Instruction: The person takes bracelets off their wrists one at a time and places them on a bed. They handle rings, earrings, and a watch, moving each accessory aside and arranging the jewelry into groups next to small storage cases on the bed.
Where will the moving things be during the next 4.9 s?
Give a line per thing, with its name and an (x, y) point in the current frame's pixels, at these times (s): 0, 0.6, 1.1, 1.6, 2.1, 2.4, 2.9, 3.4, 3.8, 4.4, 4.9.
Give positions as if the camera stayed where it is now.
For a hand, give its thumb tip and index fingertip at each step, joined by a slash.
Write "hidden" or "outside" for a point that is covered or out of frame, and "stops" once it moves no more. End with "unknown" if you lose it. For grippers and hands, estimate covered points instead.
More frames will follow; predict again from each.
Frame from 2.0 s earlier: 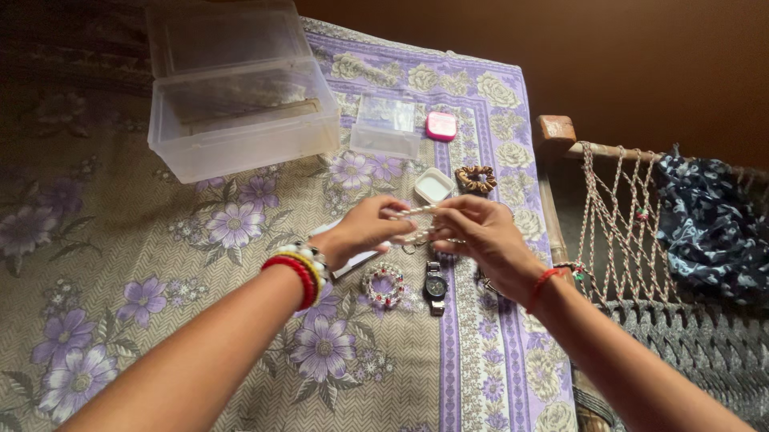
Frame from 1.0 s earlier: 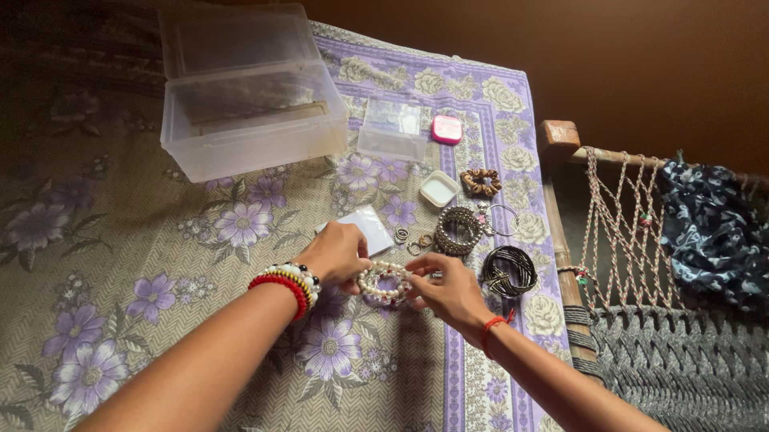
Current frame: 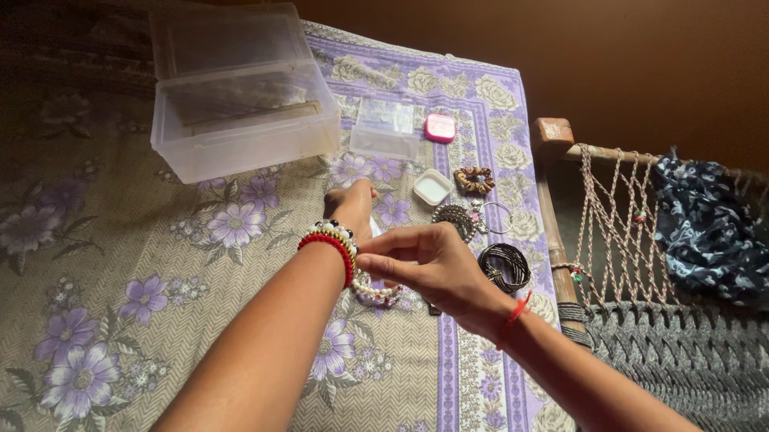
black and clear bead bracelet: (338, 229) (424, 196) (439, 208) (467, 246) (419, 248) (403, 267) (398, 281) stops
large white bead bracelet: (332, 232) (384, 233) (402, 243) (347, 212) (322, 232) (320, 249) (329, 255) (342, 237) (346, 219) (385, 212) (409, 204)
red bead bracelet: (332, 250) (369, 252) (383, 268) (324, 234) (301, 254) (299, 271) (306, 278) (327, 264) (329, 262) (344, 267) (340, 256)
left hand: (373, 192)/(368, 205) (412, 218)/(407, 206) (460, 226)/(461, 241) (450, 234)/(456, 246) (405, 241)/(408, 239) (387, 259)/(388, 251) (376, 265)/(380, 254) (389, 205)/(386, 214) (377, 202)/(376, 210) (401, 220)/(403, 226) (413, 233)/(405, 237)
right hand: (368, 265)/(356, 257) (417, 189)/(413, 234) (462, 192)/(458, 229) (481, 202)/(475, 237) (423, 238)/(414, 248) (413, 269)/(417, 263) (416, 270)/(418, 275) (372, 251)/(370, 248) (361, 259)/(352, 248) (396, 232)/(411, 237) (414, 226)/(416, 229)

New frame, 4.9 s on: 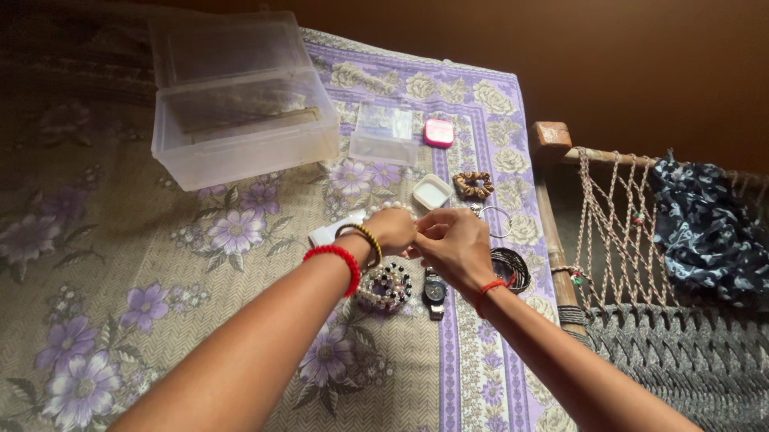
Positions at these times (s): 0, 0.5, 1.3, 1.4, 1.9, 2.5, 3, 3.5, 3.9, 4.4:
large white bead bracelet: (402, 212) (424, 237) (382, 283) stops
red bead bracelet: (339, 262) (288, 252) (281, 281) (285, 284) (312, 268) (331, 240) (415, 224) (380, 236) (413, 226) (403, 234)
left hand: (412, 238)/(404, 242) (397, 237)/(409, 226) (375, 271)/(373, 264) (373, 273)/(371, 269) (371, 214)/(363, 221) (370, 197)/(376, 204) (423, 214)/(431, 221) (412, 227)/(420, 235) (411, 207)/(421, 212) (418, 216)/(433, 218)
right hand: (412, 231)/(415, 234) (440, 237)/(437, 230) (402, 276)/(406, 276) (403, 277)/(405, 279) (382, 264)/(383, 265) (377, 246)/(363, 264) (429, 183)/(439, 226) (401, 219)/(402, 248) (413, 197)/(428, 226) (399, 256)/(410, 244)

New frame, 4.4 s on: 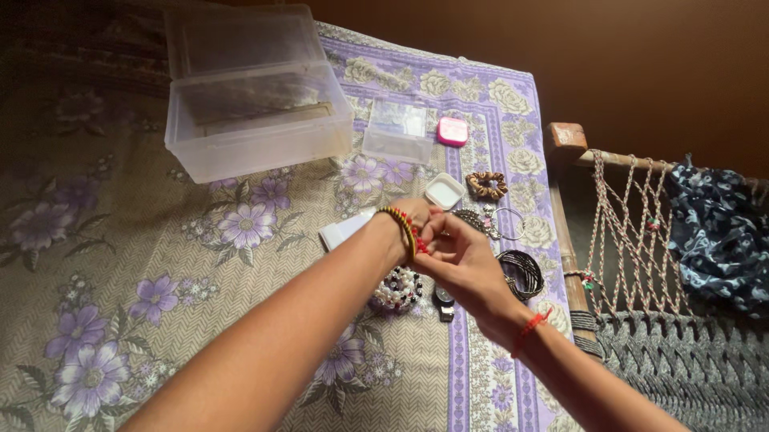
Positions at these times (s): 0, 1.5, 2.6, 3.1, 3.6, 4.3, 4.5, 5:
red bead bracelet: (415, 234) (428, 250) (409, 269) (412, 275) stops
plastic packet with pink and white card: (346, 233) (346, 233) (382, 227) (387, 217) (423, 210) (434, 209) (436, 213) (457, 256)
left hand: (427, 216)/(442, 219) (416, 237)/(413, 229) (386, 262)/(367, 208) (399, 252)/(368, 200) (416, 203)/(400, 221) (404, 191)/(415, 203) (408, 186)/(423, 188) (457, 220)/(458, 223)
right hand: (410, 256)/(421, 244) (443, 244)/(443, 241) (423, 261)/(428, 260) (419, 254)/(427, 255) (440, 232)/(442, 218) (456, 258)/(439, 232) (459, 258)/(447, 232) (457, 229)/(453, 202)

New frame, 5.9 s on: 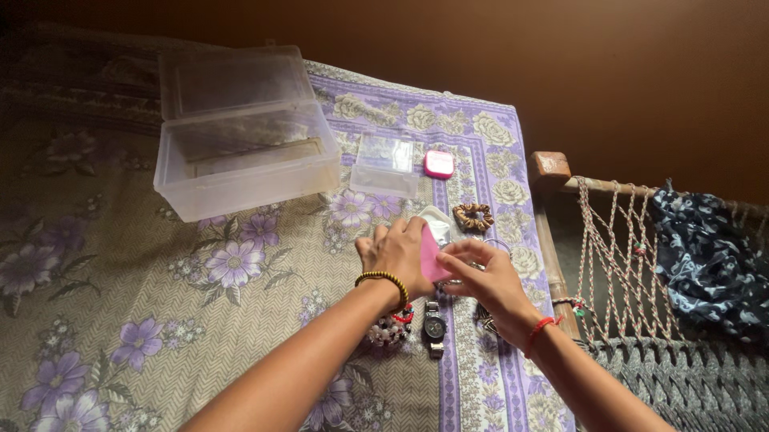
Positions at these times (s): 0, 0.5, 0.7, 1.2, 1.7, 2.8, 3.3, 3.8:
plastic packet with pink and white card: (430, 254) (428, 251) (432, 256) (440, 254) (435, 247) (442, 235) (437, 247) (442, 251)
thin silver charm bangle: (493, 253) (493, 253) (493, 253) (493, 253) (496, 250) (473, 230) (458, 251) (445, 253)
left hand: (434, 290)/(420, 228) (426, 294)/(433, 220) (429, 301)/(440, 229) (438, 299)/(436, 230) (434, 289)/(434, 221) (441, 280)/(431, 211) (439, 293)/(424, 222) (441, 294)/(434, 231)
right hand: (443, 261)/(443, 259) (453, 255)/(447, 251) (454, 252)/(442, 241) (500, 236)/(485, 238) (501, 268)/(518, 257) (495, 230)/(489, 233) (489, 247)/(481, 249) (472, 247)/(463, 250)

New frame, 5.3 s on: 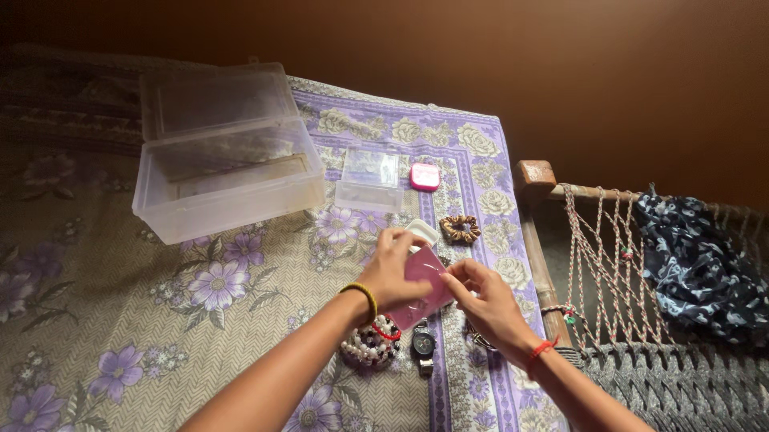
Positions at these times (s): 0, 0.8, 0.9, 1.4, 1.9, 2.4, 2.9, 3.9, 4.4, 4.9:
plastic packet with pink and white card: (418, 288) (489, 246) (487, 255) (471, 253) stops
thin silver charm bangle: (421, 288) (489, 247) (487, 255) (474, 255) (480, 257) stops
small white square case: (421, 232) (421, 232) (421, 232) (421, 232) (416, 232) (360, 264) (356, 270) stops
small silver ring: hidden hidden hidden (383, 286) (383, 286) (383, 286) (383, 286) (378, 262) (353, 269) hidden
left hand: (429, 287)/(418, 246) (414, 242)/(410, 236) (412, 243)/(409, 238) (390, 246)/(389, 242) (374, 251)/(373, 246) (349, 258)/(346, 255) (355, 268)/(349, 257) (376, 269)/(370, 269) (347, 267)/(341, 265) (352, 270)/(350, 267)
right hand: (444, 279)/(441, 282) (519, 252)/(518, 250) (514, 259)/(520, 259) (477, 247)/(488, 243) (416, 251)/(427, 252) (367, 291)/(366, 286) (397, 275)/(392, 269) (384, 270)/(385, 263) (359, 265)/(360, 262) (385, 265)/(385, 260)

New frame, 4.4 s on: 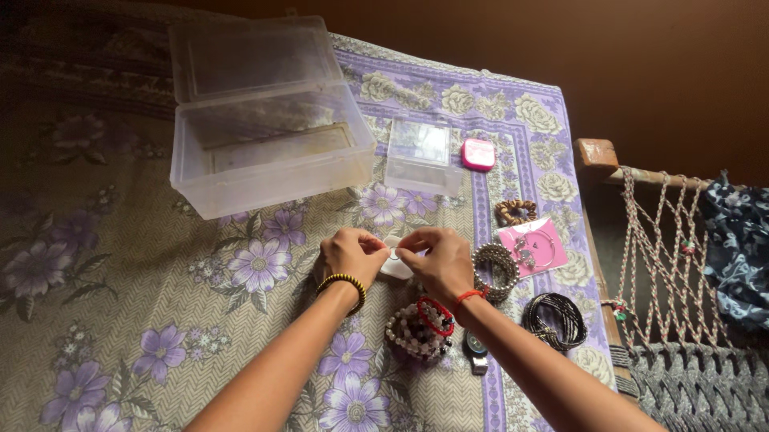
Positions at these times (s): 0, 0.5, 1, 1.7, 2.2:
small silver ring: (426, 279) (426, 279) (423, 279) (399, 250) (393, 251)
left hand: (386, 250)/(380, 248) (392, 254)/(390, 251) (415, 265)/(413, 261) (394, 252)/(384, 250) (389, 263)/(383, 260)
right hand: (401, 250)/(402, 246) (428, 251)/(428, 246) (431, 278)/(432, 275) (405, 251)/(406, 245) (414, 247)/(410, 241)

